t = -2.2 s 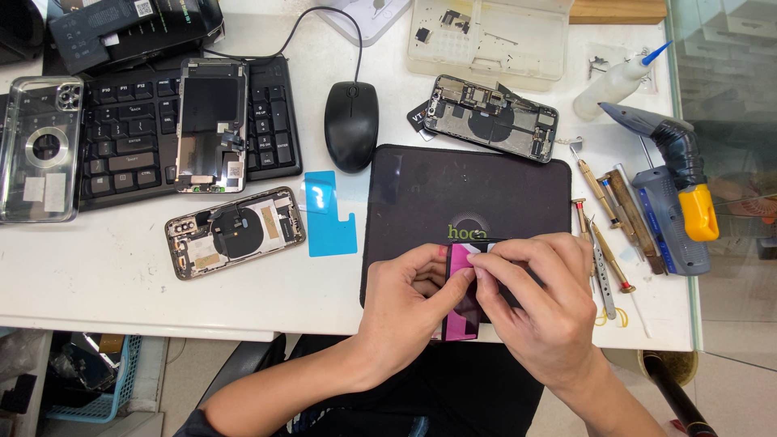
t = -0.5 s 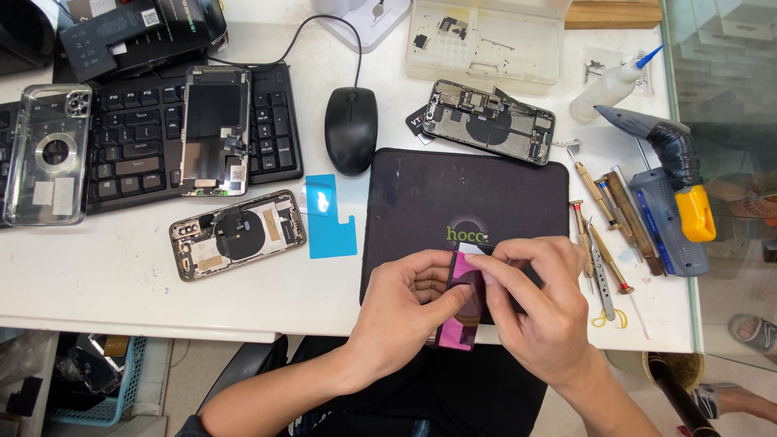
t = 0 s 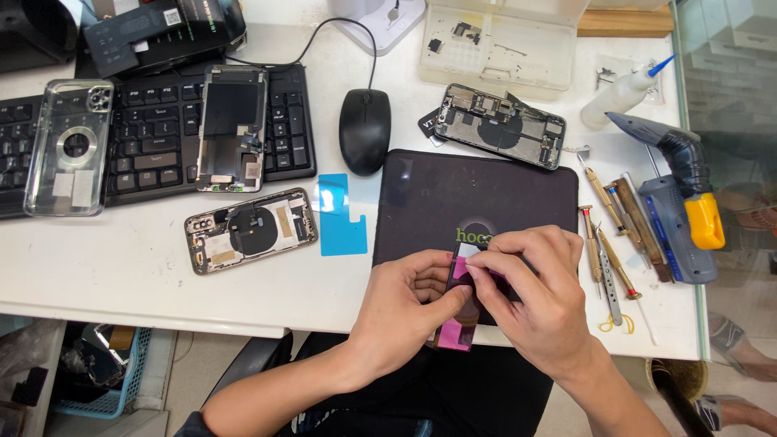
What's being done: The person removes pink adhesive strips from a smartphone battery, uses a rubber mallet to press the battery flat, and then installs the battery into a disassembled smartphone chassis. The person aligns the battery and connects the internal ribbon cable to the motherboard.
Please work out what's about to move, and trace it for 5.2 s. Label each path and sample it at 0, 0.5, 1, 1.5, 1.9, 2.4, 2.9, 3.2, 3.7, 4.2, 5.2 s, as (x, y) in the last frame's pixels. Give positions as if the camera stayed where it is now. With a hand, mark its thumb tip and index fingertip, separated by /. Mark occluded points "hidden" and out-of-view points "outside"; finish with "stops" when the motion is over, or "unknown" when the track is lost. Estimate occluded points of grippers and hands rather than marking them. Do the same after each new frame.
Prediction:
black L-shaped phone battery: (464, 297) (454, 299) (458, 303) (456, 301) (459, 303) (465, 305) (474, 291) (471, 288) (461, 277) (456, 273) (471, 350)
pink adhesive backing film: (460, 303) (449, 309) (451, 315) (449, 316) (453, 319) (459, 326) (471, 313) (478, 331) (469, 383) (459, 403) (646, 285)
left hand: (467, 291)/(473, 270) (459, 294)/(465, 273) (462, 295)/(467, 278) (460, 295)/(467, 276) (461, 299)/(468, 275) (464, 302)/(476, 283) (447, 277)/(475, 268) (453, 286)/(471, 266) (450, 281)/(463, 254) (442, 275)/(456, 247) (447, 349)/(471, 361)
right hand: (473, 270)/(478, 258) (468, 281)/(472, 270) (471, 299)/(472, 282) (475, 300)/(473, 287) (482, 329)/(476, 311) (486, 301)/(490, 293) (499, 293)/(508, 278) (498, 356)/(506, 341) outside/(488, 419) outside/(492, 431) (615, 325)/(634, 292)

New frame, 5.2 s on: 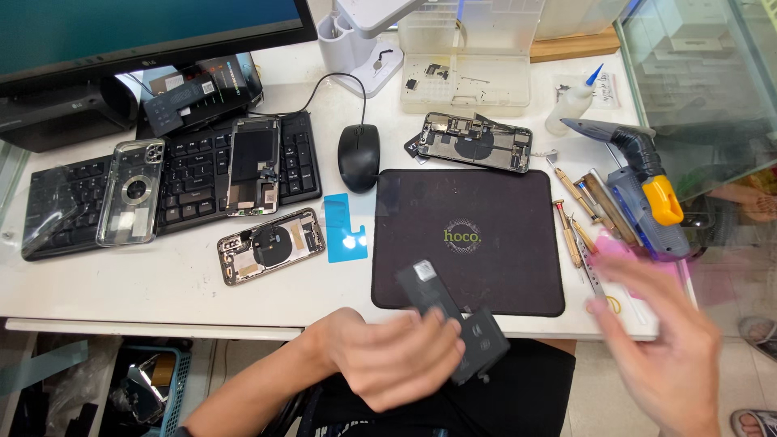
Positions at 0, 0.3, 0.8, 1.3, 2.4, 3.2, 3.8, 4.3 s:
black L-shaped phone battery: (450, 320) (465, 347) (454, 334) (498, 295) (532, 301) (538, 316) (539, 317) (597, 341)
open phone chassis with motherboard: (475, 142) (475, 142) (475, 142) (475, 142) (475, 142) (474, 147) (478, 148) (467, 260)
left hand: (431, 322)/(450, 328) (456, 346)/(467, 361) (435, 327)/(452, 346) (270, 275)/(243, 213) (380, 208)/(391, 163) (470, 172)/(517, 120) (470, 180)/(492, 133) (458, 294)/(513, 228)
right hand: (592, 300)/(604, 267) (499, 359)/(477, 328) (472, 351)/(463, 344) (511, 308)/(501, 294) (547, 317)/(537, 303) (553, 331)/(541, 318) (552, 330)/(545, 318) (611, 360)/(601, 339)

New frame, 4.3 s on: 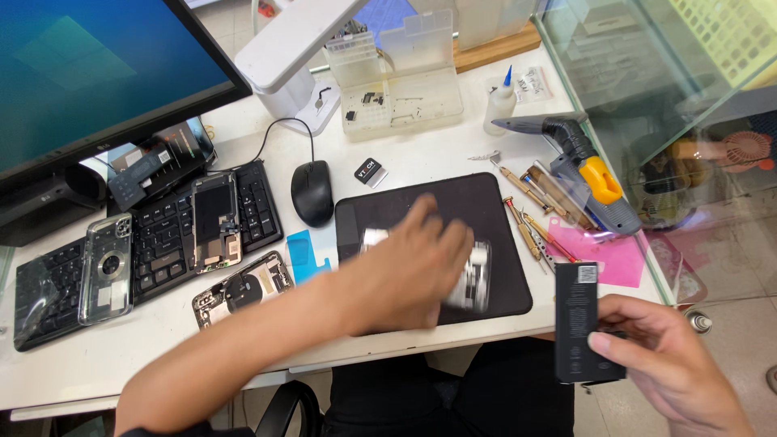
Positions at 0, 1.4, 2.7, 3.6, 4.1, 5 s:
black L-shaped phone battery: (580, 324) (434, 351) (424, 324) (424, 315) stops
open phone chassis with motherboard: (425, 269) (426, 298) stops
left hand: (425, 305)/(462, 230) (421, 379)/(420, 327) (424, 359)/(413, 312) stops
right hand: (597, 341)/(585, 322) (448, 349)/(410, 306) (494, 296)/(483, 279) (447, 265)/(425, 262) (486, 335)/(481, 315) (487, 335)/(477, 308)

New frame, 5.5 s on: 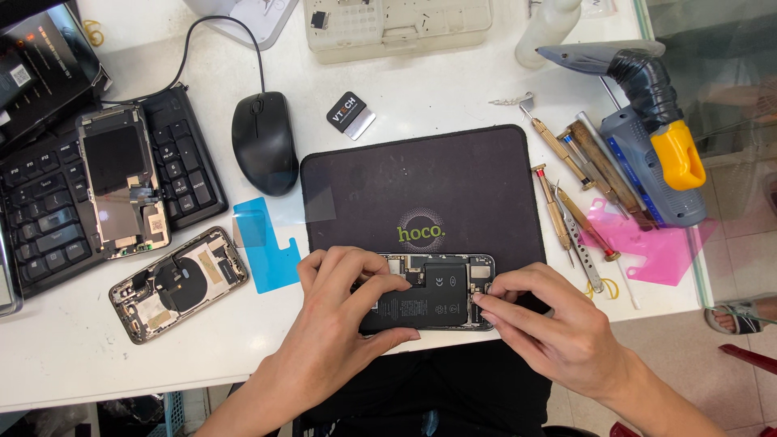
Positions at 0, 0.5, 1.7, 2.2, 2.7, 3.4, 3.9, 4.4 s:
left hand: (413, 347)/(406, 292) (414, 347)/(407, 292) (418, 346)/(409, 291) (419, 348)/(410, 293) (421, 347)/(413, 296) (423, 352)/(411, 289) (427, 350)/(414, 299) (432, 351)/(416, 298)
right hand: (492, 321)/(479, 298) (494, 323)/(478, 300) (499, 320)/(479, 294) (498, 317)/(479, 295) (486, 338)/(477, 295) (447, 337)/(428, 286) (455, 339)/(433, 286) (451, 341)/(437, 286)

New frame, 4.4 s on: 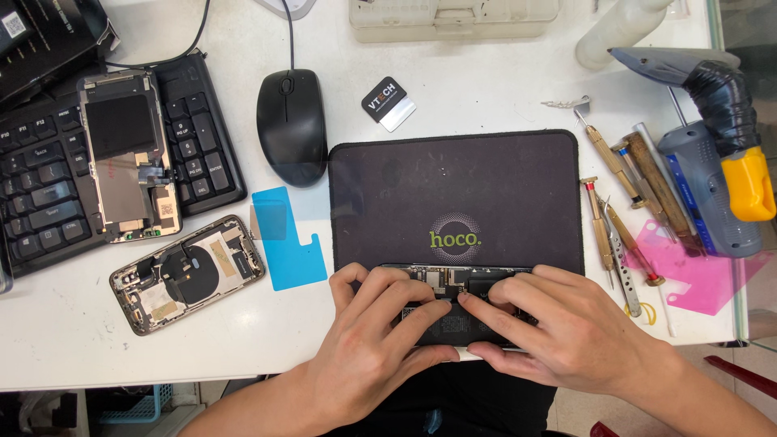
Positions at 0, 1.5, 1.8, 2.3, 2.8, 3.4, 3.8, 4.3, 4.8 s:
black L-shaped phone battery: (452, 320) (460, 322) (460, 322) (461, 324) (464, 322) (465, 320) (469, 320) (473, 320) (476, 321)
open phone chassis with motherboard: (455, 307) (464, 311) (464, 311) (466, 313) (469, 310) (470, 310) (478, 311) stops
left hand: (455, 365)/(443, 310) (450, 364)/(449, 307) (450, 364)/(448, 303) (451, 365)/(460, 308) (457, 360)/(464, 307) (455, 360)/(462, 306) (459, 357)/(468, 304) (463, 357)/(470, 302) (468, 352)/(473, 297)
right hand: (475, 356)/(466, 298) (506, 362)/(516, 284) (505, 368)/(513, 287) (506, 368)/(517, 276) (479, 293)/(458, 273) (509, 305)/(496, 277) (529, 291)/(515, 279) (513, 301)/(488, 263) (522, 317)/(500, 270)

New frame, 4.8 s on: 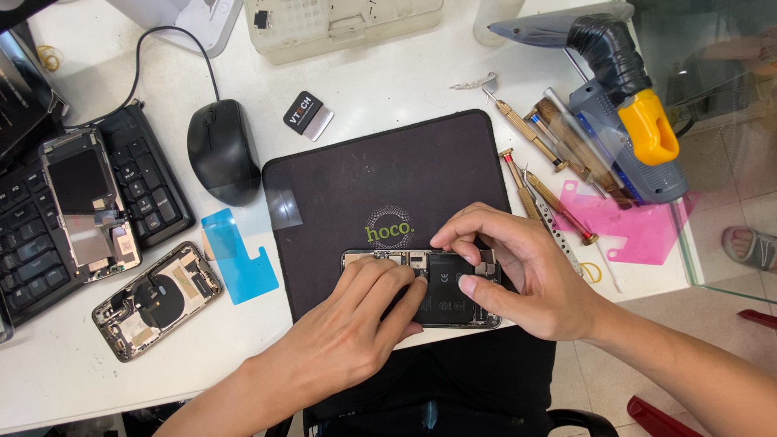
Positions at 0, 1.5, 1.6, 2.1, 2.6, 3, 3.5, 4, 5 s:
black L-shaped phone battery: (425, 300) (427, 303) (427, 302) (432, 311) stops
left hand: (422, 331)/(418, 277) (417, 332)/(420, 278) (417, 333)/(419, 280) (413, 341)/(417, 290) (420, 344)/(420, 294) (424, 342)/(418, 295) (420, 344)/(415, 289) (421, 346)/(418, 294) (418, 342)/(418, 295)
right hand: (466, 289)/(438, 247) (468, 277)/(440, 249) (468, 278)/(441, 250) (440, 285)/(423, 264) (439, 286)/(434, 268) (438, 286)/(431, 267) stops

